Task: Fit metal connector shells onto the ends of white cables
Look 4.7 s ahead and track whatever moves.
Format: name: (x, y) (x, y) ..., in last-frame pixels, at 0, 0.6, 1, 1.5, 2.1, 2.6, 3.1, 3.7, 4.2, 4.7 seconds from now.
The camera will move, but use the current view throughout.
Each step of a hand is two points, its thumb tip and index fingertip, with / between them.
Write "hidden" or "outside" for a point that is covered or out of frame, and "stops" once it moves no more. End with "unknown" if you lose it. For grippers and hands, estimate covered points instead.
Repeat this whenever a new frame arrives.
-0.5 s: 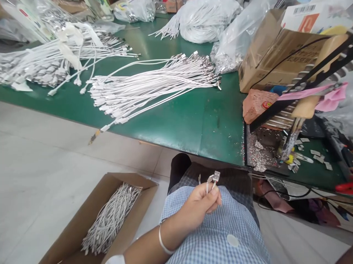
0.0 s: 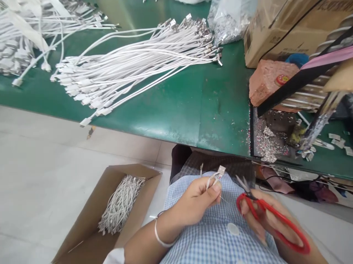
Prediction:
red-handled scissors: (265, 213) (256, 219) (253, 217) (253, 218) (249, 222) (280, 220) (260, 209) (267, 210) (267, 209) (246, 207)
pair of white cables with metal connectors: (214, 179) (215, 184) (215, 184) (215, 185) (217, 194) (217, 198) (221, 199) (227, 203) (222, 196) (213, 188)
left hand: (219, 184)/(215, 203) (222, 188)/(214, 207) (222, 187)/(213, 203) (221, 186)/(211, 199) (216, 191)/(211, 200) (216, 198)/(210, 207) (220, 201)/(215, 207) (231, 213)/(216, 216) (229, 200)/(221, 212) (219, 192)/(210, 203)
right hand: (264, 215)/(241, 215) (242, 211)/(234, 227) (240, 207)/(234, 224) (240, 207)/(235, 226) (238, 213)/(236, 231) (270, 209)/(263, 230) (238, 210)/(241, 206) (247, 204)/(251, 202) (247, 202)/(252, 200) (238, 198)/(254, 208)

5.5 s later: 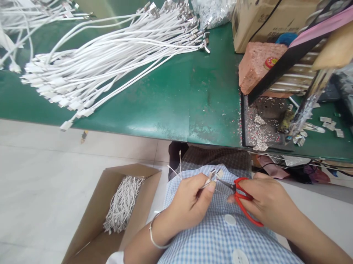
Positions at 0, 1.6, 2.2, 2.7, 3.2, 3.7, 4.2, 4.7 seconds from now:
pair of white cables with metal connectors: (208, 182) (222, 191) (227, 192) (244, 179) (250, 156) (260, 146) stops
short piece of solder wire: hidden hidden hidden hidden (275, 160) (288, 146) (290, 145) hidden
left hand: (212, 184)/(201, 197) (225, 198)/(218, 205) (229, 198)/(223, 206) (249, 184)/(243, 190) (259, 159)/(247, 164) (274, 147)/(263, 155) (274, 147)/(268, 153) (273, 150)/(269, 153)

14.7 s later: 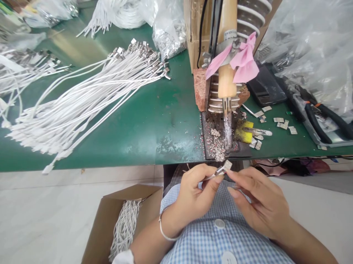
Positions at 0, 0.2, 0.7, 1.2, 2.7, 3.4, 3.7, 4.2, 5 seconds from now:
pair of white cables with metal connectors: (216, 174) (215, 174) (216, 173) (213, 166) stops
left hand: (219, 180)/(222, 180) (219, 179)/(221, 180) (221, 179)/(222, 180) (221, 170)/(216, 175) (221, 167)/(221, 167) (220, 166)/(220, 168) (221, 166)/(219, 169) (219, 169)/(216, 173) (217, 168)/(220, 165)
right hand: (235, 188)/(225, 174) (237, 194)/(227, 186) (233, 189)/(225, 178) (238, 172)/(235, 169) (236, 166)/(239, 168) (239, 170)/(242, 171) (239, 171)/(243, 173) (235, 170)/(235, 172) (239, 172)/(242, 173)

